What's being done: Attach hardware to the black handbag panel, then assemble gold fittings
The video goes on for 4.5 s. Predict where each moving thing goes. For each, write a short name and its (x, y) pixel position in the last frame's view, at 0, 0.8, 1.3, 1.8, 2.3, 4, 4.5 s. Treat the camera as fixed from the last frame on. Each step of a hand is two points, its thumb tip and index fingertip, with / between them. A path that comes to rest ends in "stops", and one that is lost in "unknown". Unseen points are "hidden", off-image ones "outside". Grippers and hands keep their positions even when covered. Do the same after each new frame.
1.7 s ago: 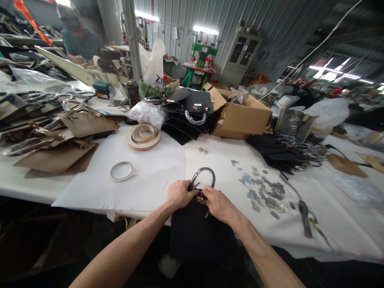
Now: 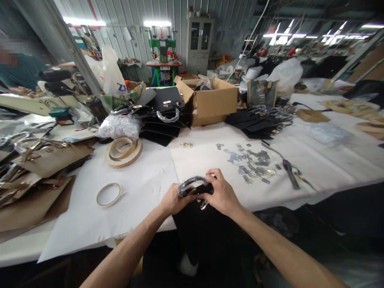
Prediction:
black handbag panel with handle: (201, 222) (201, 225) (201, 226) (209, 197) (200, 197) (201, 202) (210, 229)
left hand: (198, 195)/(197, 195) (195, 199)/(191, 197) (194, 202)/(193, 198) (194, 221)/(203, 213) (192, 220)/(199, 214) (197, 223)/(204, 212) (190, 200)/(187, 196)
right hand: (201, 194)/(203, 184) (198, 196)/(202, 184) (198, 196)/(203, 185) (241, 212)/(236, 221) (232, 218)/(216, 208) (214, 218)/(207, 215) (213, 208)/(216, 205)

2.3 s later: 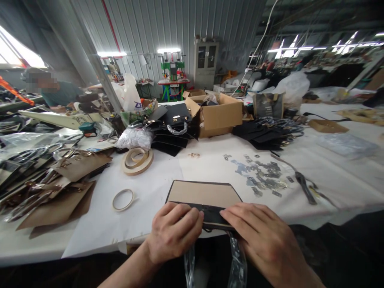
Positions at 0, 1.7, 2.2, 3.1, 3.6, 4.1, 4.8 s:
black handbag panel with handle: (205, 202) (207, 208) (214, 230) (201, 209) (196, 200) (198, 214) (198, 214)
small gold fitting: hidden hidden hidden hidden hidden (198, 159) (212, 183)
left hand: (199, 221)/(205, 216) (203, 227)/(210, 217) (196, 203)/(194, 200) (188, 194)/(183, 194) (175, 181)/(179, 184) (177, 182)/(181, 183) (174, 180)/(179, 182)
right hand: (235, 222)/(220, 212) (219, 224)/(212, 220) (217, 212)/(220, 209) (202, 183)/(204, 177) (201, 157)/(201, 154) (199, 160)/(201, 158) (211, 181)/(212, 174)

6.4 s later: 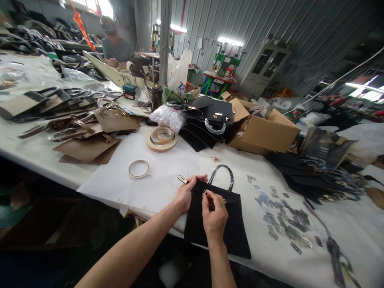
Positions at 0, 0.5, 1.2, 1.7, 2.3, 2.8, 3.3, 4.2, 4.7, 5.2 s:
black handbag panel with handle: (216, 220) (215, 218) (215, 217) (215, 217) (217, 217) (209, 212) (208, 202) (213, 223) (215, 222) (210, 222)
small gold fitting: (205, 192) (205, 192) (203, 193) (202, 193) (202, 189) (198, 193) (197, 195) (198, 193) (195, 193) (192, 192)
small gold fitting: hidden hidden hidden hidden hidden hidden (216, 158) (250, 195) (233, 211) (229, 202)
left hand: (198, 177)/(201, 178) (202, 182)/(204, 182) (197, 185)/(199, 183) (197, 186)/(199, 185) (198, 186)/(200, 186) (193, 183)/(196, 185) (195, 183)/(197, 187) (194, 183)/(194, 182) (210, 190)/(219, 188) (234, 203)/(230, 198)
right hand: (205, 196)/(205, 191) (205, 195)/(206, 191) (202, 196)/(202, 192) (201, 195)/(201, 192) (201, 192)/(200, 190) (238, 177)/(233, 175) (214, 161)/(217, 155) (250, 197)/(246, 193) (234, 212)/(232, 209) (230, 213)/(225, 210)

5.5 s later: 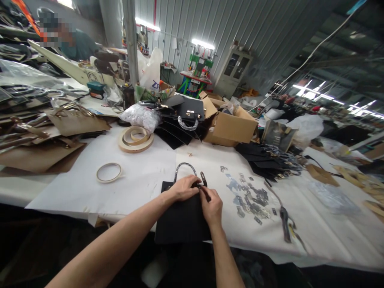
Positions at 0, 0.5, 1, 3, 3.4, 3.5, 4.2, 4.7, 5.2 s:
black handbag panel with handle: (183, 213) (187, 214) (186, 213) (181, 218) (193, 212) (193, 207) (187, 203) stops
left hand: (197, 189)/(201, 184) (201, 203)/(194, 184) (203, 200)/(194, 184) unknown
right hand: (202, 190)/(201, 187) (205, 190)/(205, 188) (203, 191)/(203, 189) (207, 209)/(200, 200) (220, 196)/(216, 191) (220, 193)/(218, 188) (212, 189)/(211, 187) (211, 192)/(206, 187) (231, 195)/(231, 190)

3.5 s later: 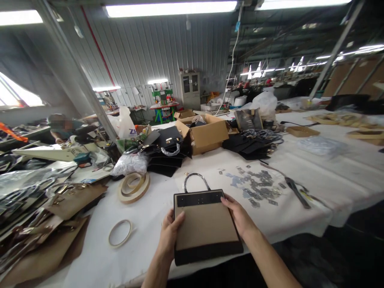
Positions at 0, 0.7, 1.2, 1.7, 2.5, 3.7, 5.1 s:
small metal backing plate: hidden hidden hidden hidden (252, 196) (197, 203) (198, 203)
left hand: (183, 212)/(183, 205) (182, 214)/(170, 200) (201, 209)/(199, 199) (202, 203)/(197, 198) (200, 206)/(194, 195) (202, 211)/(192, 201) (198, 211)/(195, 201)
right hand: (222, 199)/(220, 194) (217, 198)/(217, 196) (218, 201)/(212, 199) (234, 195)/(232, 191) (250, 194)/(252, 194) (199, 202)/(198, 204) (200, 203)/(198, 204)

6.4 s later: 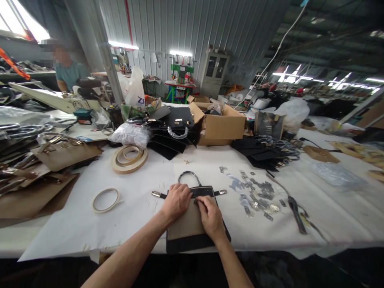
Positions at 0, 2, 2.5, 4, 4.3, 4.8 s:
black handbag panel with handle: (193, 218) (203, 207) (191, 219) stops
small metal backing plate: (197, 200) hidden (202, 197) (189, 194) stops
left hand: (192, 194)/(190, 196) (194, 199)/(197, 190) (196, 208)/(191, 189) (194, 207)/(189, 192) (187, 198)/(189, 193) (186, 196)/(191, 192)
right hand: (200, 202)/(195, 201) (197, 203)/(196, 197) (205, 198)/(204, 195) (191, 195)/(188, 196) stops

